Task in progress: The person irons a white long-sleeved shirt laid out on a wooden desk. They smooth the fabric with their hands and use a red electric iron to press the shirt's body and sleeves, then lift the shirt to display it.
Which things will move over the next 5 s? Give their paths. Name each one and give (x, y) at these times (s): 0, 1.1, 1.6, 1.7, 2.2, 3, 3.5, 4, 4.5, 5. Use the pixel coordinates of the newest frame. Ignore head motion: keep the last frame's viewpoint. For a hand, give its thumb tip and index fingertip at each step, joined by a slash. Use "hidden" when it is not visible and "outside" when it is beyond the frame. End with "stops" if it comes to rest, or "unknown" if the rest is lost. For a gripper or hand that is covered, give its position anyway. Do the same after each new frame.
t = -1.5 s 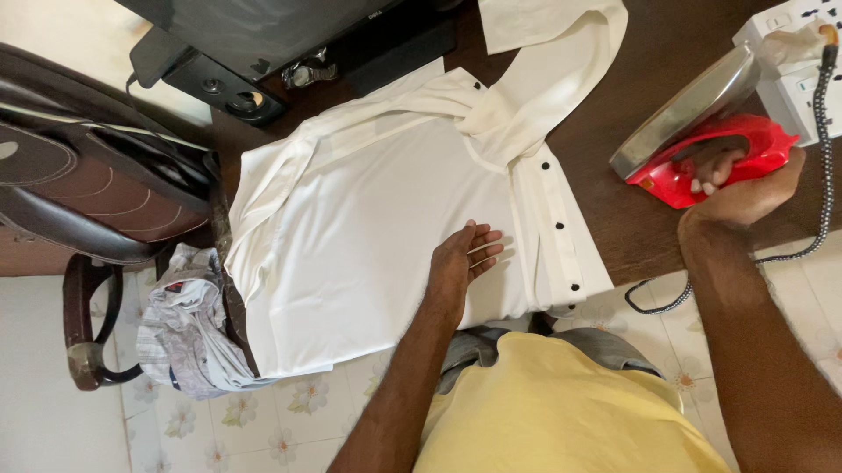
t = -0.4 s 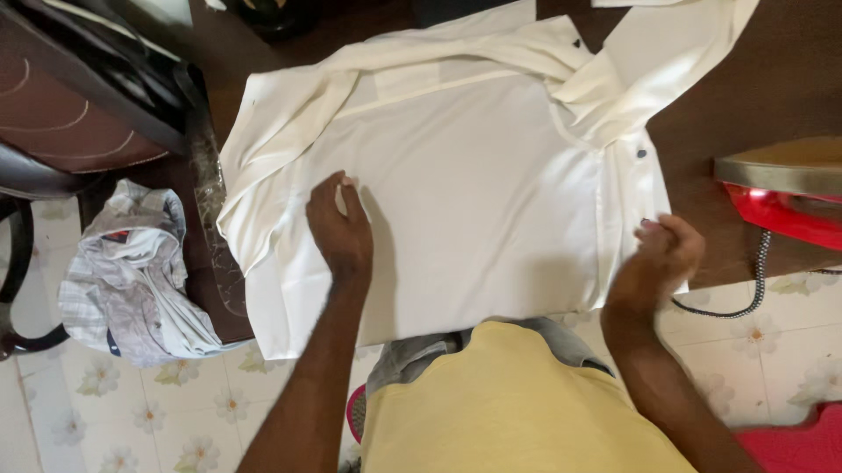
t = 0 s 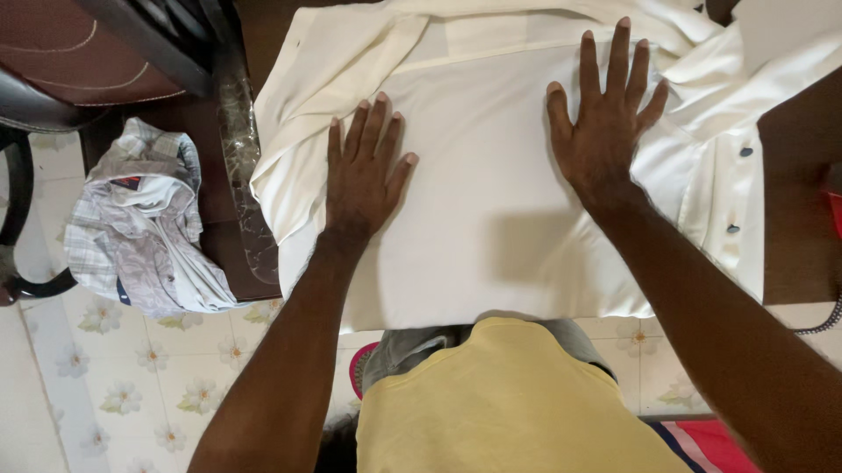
white long-sleeved shirt: (487, 171) (483, 178) (487, 186) (488, 188) (493, 193) (475, 181) (468, 177) (472, 179) (472, 180) (481, 176)
left hand: (408, 157)/(390, 113) (407, 128)/(377, 89) (371, 261)/(321, 241) (376, 269)/(319, 254) (358, 293)/(325, 279) (344, 239)/(303, 212) (356, 208)/(308, 163) (377, 257)/(324, 228) (378, 251)/(328, 225) (394, 207)/(345, 174)
right hand: (554, 94)/(593, 41) (594, 125)/(627, 81) (600, 242)/(647, 208) (608, 247)/(658, 210) (610, 260)/(658, 224) (593, 226)/(639, 187) (597, 201)/(647, 160) (595, 252)/(646, 216) (597, 241)/(645, 206) (604, 186)/(650, 147)

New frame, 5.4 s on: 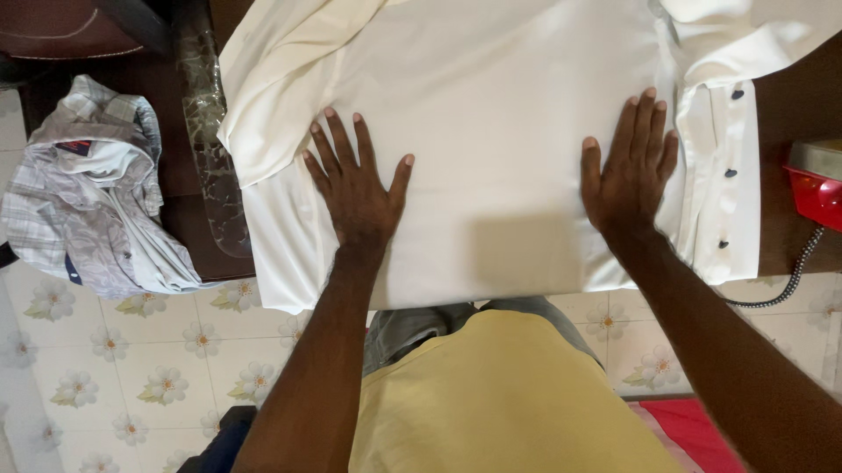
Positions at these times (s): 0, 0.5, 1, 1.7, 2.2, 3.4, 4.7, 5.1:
red electric iron: (816, 184) (816, 184) (816, 184) (816, 184) (816, 184) (816, 184) outside outside
white long-sleeved shirt: (493, 131) (499, 134) (497, 144) (499, 134) (495, 137) (495, 108) (466, 118) (466, 118)
left hand: (409, 158)/(353, 115) (415, 98)/(378, 56) (437, 86)/(391, 24) (500, 48)/outside (423, 91)/(377, 45) (383, 221)/(328, 190) (756, 196)/(764, 223) (727, 182)/(736, 203)
right hand: (590, 144)/(636, 102) (586, 99)/(624, 46) (578, 57)/outside (523, 25)/outside (588, 68)/(630, 17) (627, 211)/(668, 174) outside outside

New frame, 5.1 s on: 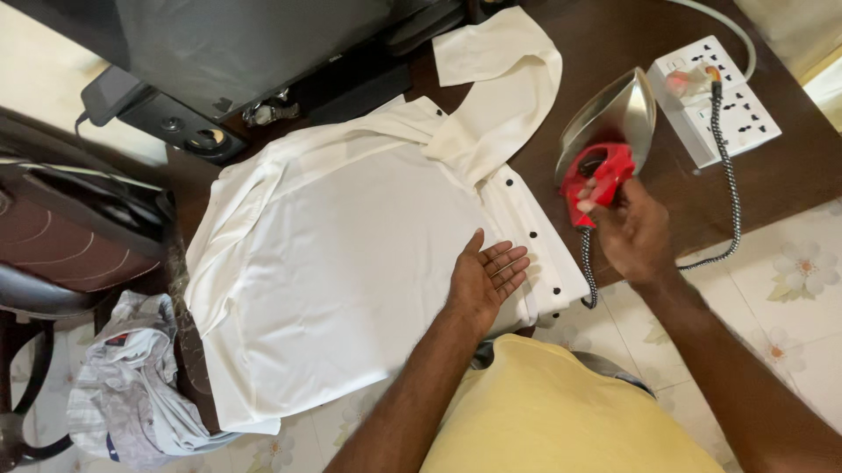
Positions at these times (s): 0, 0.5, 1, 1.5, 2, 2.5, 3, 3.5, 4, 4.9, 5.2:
red electric iron: (605, 151) (580, 199) (377, 266) (257, 321) (262, 334) (265, 325) (269, 314) (262, 299) (266, 296) (283, 272) (267, 241)
white long-sleeved shirt: (375, 250) (375, 250) (375, 250) (373, 207) (364, 210) (370, 212) (371, 213) (371, 207) (373, 207) (380, 202) (381, 202)
left hand: (477, 234)/(510, 244) (372, 241)/(417, 240) (257, 338)/(291, 316) (232, 404)/(252, 383) (234, 394)/(257, 385) (241, 381)/(268, 379) (241, 381)/(271, 381) (194, 368)/(231, 339) (202, 373)/(237, 332) (203, 368)/(242, 327) (204, 367)/(243, 326)
right hand: (588, 205)/(595, 185) (578, 186)/(567, 175) (334, 249)/(344, 257) (217, 329)/(239, 331) (225, 339)/(254, 340) (223, 328)/(260, 331) (228, 311)/(259, 317) (218, 294)/(253, 304) (218, 288)/(268, 299) (232, 258)/(277, 278) (215, 224)/(257, 246)

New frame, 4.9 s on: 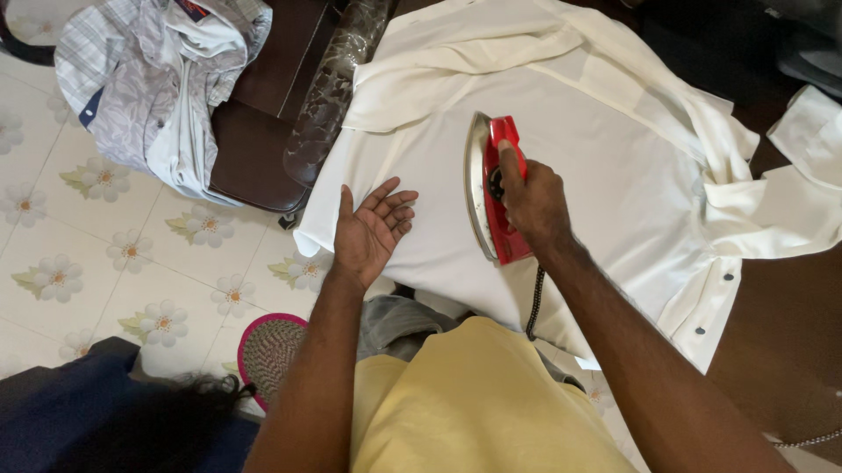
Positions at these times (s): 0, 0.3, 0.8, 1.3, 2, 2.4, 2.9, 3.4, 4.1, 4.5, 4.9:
red electric iron: (499, 187) (509, 142) (520, 138) (540, 166) (567, 182) (582, 183) (609, 200) (633, 225) (669, 234) (662, 276) (677, 257)
white long-sleeved shirt: (542, 171) (546, 172) (540, 164) (534, 156) (552, 169) (556, 165) (558, 160) (561, 164) (563, 175) stops
left hand: (342, 185)/(399, 182) (347, 186)/(403, 183) (345, 182)/(402, 181) (341, 178)/(399, 179) (419, 108)/(469, 125) (441, 99)/(474, 115) (441, 100)/(472, 113) (438, 101)/(469, 115) stops
right hand: (503, 142)/(503, 193) (517, 92)/(513, 146) (537, 86)/(526, 137) (564, 117)/(548, 166) (594, 124)/(576, 162) (612, 123)/(594, 165) (648, 143)/(625, 185) (677, 171)/(654, 213) (723, 185)/(694, 219) (714, 228)/(688, 262) (722, 213)/(698, 246)

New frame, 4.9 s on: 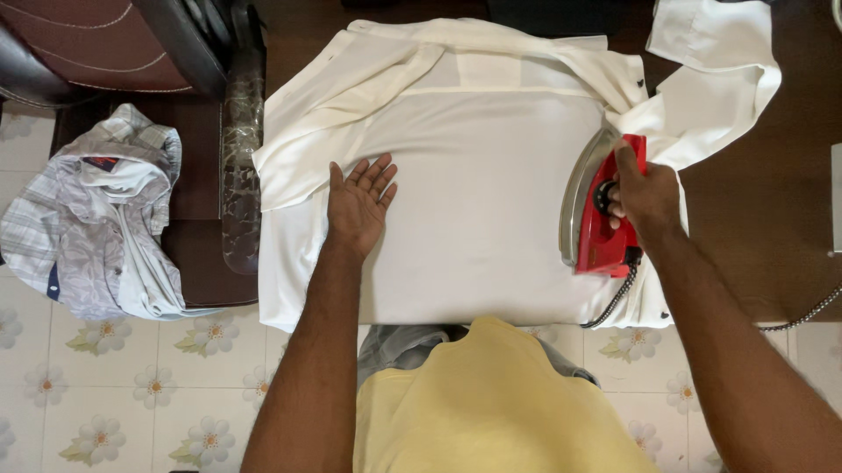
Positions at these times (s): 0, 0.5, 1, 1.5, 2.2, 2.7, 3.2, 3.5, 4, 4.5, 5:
red electric iron: (604, 202) (604, 211) (595, 270) (590, 256) (487, 261) (583, 256) (603, 263) (597, 259) (538, 248) (386, 236) (355, 234)
white long-sleeved shirt: (466, 181) (464, 180) (465, 183) (468, 181) (463, 181) (474, 175) (469, 187) (461, 180) (464, 176) (461, 165) (452, 163)
left hand: (331, 163)/(369, 157) (331, 164)/(367, 158) (330, 162)/(366, 155) (331, 161)/(365, 156) (337, 143)/(371, 154) (328, 139)/(367, 151) (385, 254)/(348, 224) (369, 253)/(331, 222) (343, 221)/(337, 193) (328, 224)/(314, 190) (316, 223)/(309, 191)
right hand: (621, 149)/(617, 185) (623, 156)/(619, 193) (609, 224)/(609, 261) (589, 206)/(596, 247) (450, 256)/(496, 272) (553, 224)/(584, 260) (575, 222)/(605, 262) (577, 225)/(605, 264) (530, 205)/(548, 247) (376, 199)/(392, 235) (338, 198)/(354, 236)

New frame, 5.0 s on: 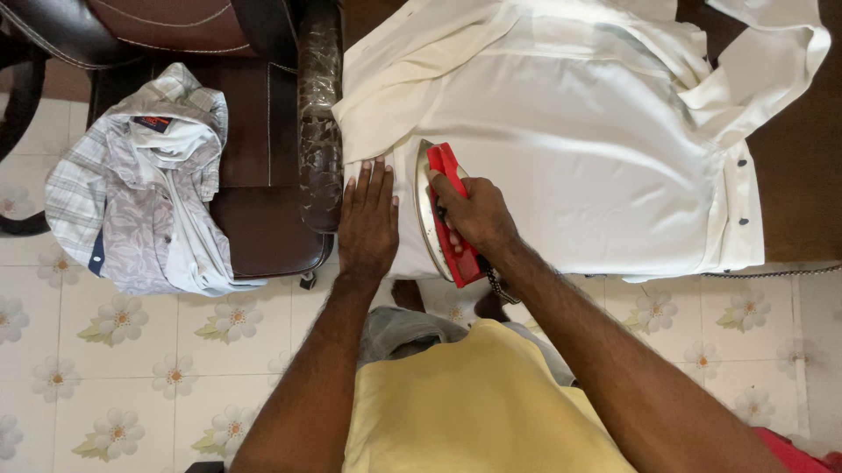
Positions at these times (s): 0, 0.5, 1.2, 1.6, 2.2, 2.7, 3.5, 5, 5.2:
red electric iron: (450, 213) (462, 220) (484, 209) (517, 220) (535, 223) (572, 226) (641, 220) (706, 244) (698, 263)
left hand: (394, 201)/(387, 168) (394, 203)/(387, 170) (395, 205)/(387, 173) (394, 204)/(384, 171) (447, 213)/(433, 173) (467, 222)/(446, 177) stops
right hand: (434, 175)/(447, 215) (452, 177)/(466, 227) (474, 164)/(485, 215) (513, 175)/(520, 226) (534, 179)/(537, 231) (573, 183)/(574, 234) (658, 175)/(650, 228) (740, 197)/(723, 243) (730, 218)/(719, 259)

